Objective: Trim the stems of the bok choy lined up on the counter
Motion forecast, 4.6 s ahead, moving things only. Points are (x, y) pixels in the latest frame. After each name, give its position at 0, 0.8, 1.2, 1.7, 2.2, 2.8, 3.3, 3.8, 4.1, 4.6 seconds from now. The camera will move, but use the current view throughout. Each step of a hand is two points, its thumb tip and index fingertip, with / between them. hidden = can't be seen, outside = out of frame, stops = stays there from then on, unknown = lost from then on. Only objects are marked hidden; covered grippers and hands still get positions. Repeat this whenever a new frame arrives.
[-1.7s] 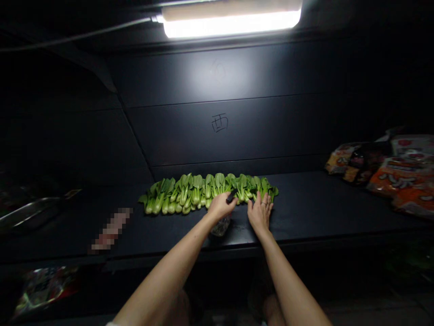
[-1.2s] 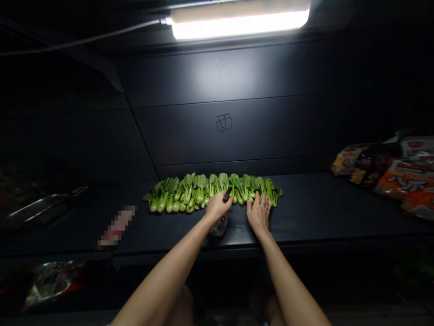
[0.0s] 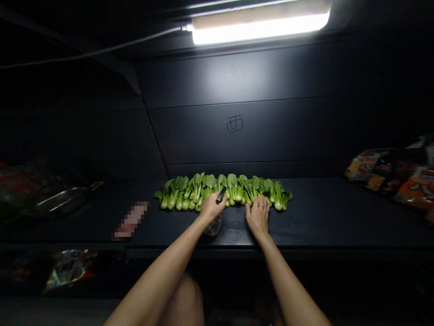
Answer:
clear spray bottle with black nozzle: (214, 216) (209, 217) (206, 217) (201, 215) (195, 214) (199, 215) (199, 215) (213, 218) (223, 220) (228, 217)
left hand: (226, 196)/(223, 203) (219, 196)/(217, 201) (217, 200)/(214, 204) (212, 210)/(211, 206) (209, 212)/(210, 206) (210, 197)/(208, 202) (201, 192)/(203, 195) (212, 192)/(211, 192) (223, 201)/(219, 194) (210, 212)/(213, 203)

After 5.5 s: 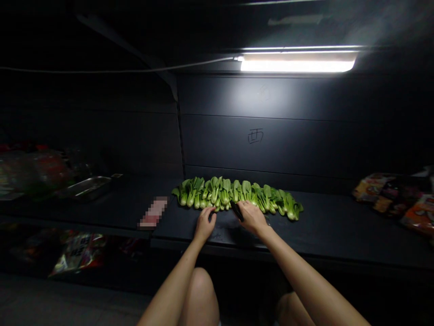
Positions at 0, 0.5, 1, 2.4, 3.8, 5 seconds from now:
clear spray bottle with black nozzle: (247, 222) (241, 222) (238, 223) (230, 223) (240, 223) (268, 224)
left hand: (214, 214)/(216, 209) (212, 214)/(214, 207) (208, 213)/(209, 205) (199, 212)/(196, 201) (200, 214)/(198, 201) (235, 218)/(234, 205)
right hand: (239, 213)/(238, 209) (233, 214)/(234, 212) (229, 217)/(229, 214) (219, 218)/(221, 214) (234, 215)/(233, 210) (262, 216)/(261, 213)

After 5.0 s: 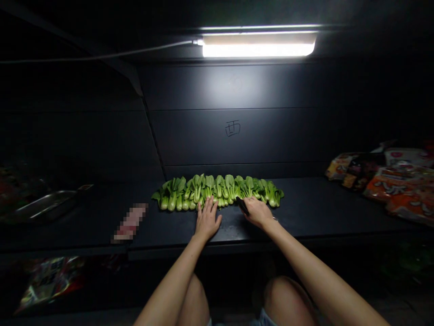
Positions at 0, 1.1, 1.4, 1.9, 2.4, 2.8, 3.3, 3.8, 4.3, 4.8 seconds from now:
clear spray bottle with black nozzle: (252, 216) (261, 218) (268, 218) (273, 218) (276, 218) (278, 218) (282, 217) (287, 215) (285, 216) (275, 217)
right hand: (245, 209)/(244, 206) (254, 209)/(253, 205) (260, 208)/(259, 206) (264, 207)/(263, 203) (266, 205)/(266, 204) (268, 205)/(269, 204) (271, 203)/(273, 203) (277, 203)/(280, 203) (273, 202)/(276, 202) (262, 203)/(263, 202)

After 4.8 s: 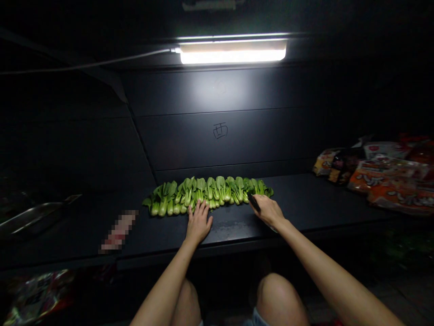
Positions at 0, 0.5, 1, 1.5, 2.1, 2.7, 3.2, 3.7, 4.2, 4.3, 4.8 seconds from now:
clear spray bottle with black nozzle: (263, 215) (254, 215) (245, 217) (232, 218) (223, 219) (215, 220) (205, 221) (199, 222) (195, 223) (197, 223) (211, 220)
left hand: (210, 216)/(210, 205) (211, 217)/(210, 205) (211, 216)/(210, 205) (208, 215)/(208, 203) (203, 213)/(201, 200) (176, 213)/(174, 204) (172, 214)/(166, 207) stops
right hand: (251, 202)/(252, 201) (244, 206)/(246, 205) (234, 209)/(236, 208) (221, 210)/(223, 208) (213, 213)/(214, 209) (205, 213)/(208, 210) (196, 215)/(198, 210) (187, 216)/(192, 213) (184, 218)/(187, 213) (186, 217)/(189, 213) (200, 211)/(204, 209)

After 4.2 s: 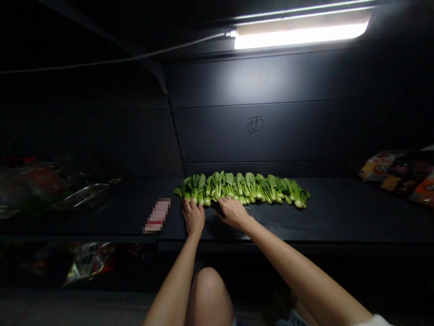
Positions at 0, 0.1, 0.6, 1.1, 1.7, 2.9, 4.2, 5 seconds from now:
clear spray bottle with black nozzle: (229, 217) (230, 218) (245, 216) (257, 213) (262, 215) (281, 214) (294, 215) (310, 218)
left hand: (199, 205)/(193, 198) (199, 205)/(193, 198) (199, 205)/(193, 197) (199, 205)/(193, 198) (204, 206)/(198, 196) (236, 211)/(230, 195) (236, 211)/(232, 196) (238, 212)/(235, 197)
right hand: (217, 211)/(219, 206) (220, 210)/(221, 207) (234, 206)/(236, 204) (244, 202)/(247, 200) (249, 204)/(251, 200) (269, 203)/(269, 201) (284, 205)/(283, 202) (297, 205)/(300, 203)

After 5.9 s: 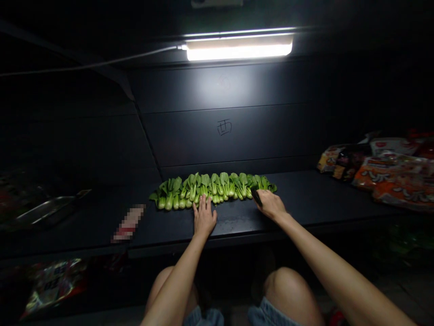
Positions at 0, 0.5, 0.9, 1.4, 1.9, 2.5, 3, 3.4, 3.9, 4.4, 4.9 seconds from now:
clear spray bottle with black nozzle: (265, 208) (256, 208) (248, 209) (241, 209) (237, 210) (227, 211) (223, 210) (220, 211) (216, 211) (210, 213) (206, 213)
right hand: (256, 198)/(258, 197) (248, 200)/(249, 198) (238, 202)/(240, 200) (232, 202)/(234, 199) (228, 203)/(230, 200) (217, 206)/(219, 201) (211, 202)/(214, 200) (211, 205)/(212, 202) (207, 206)/(209, 204) (201, 208)/(203, 206) (196, 207)/(200, 206)

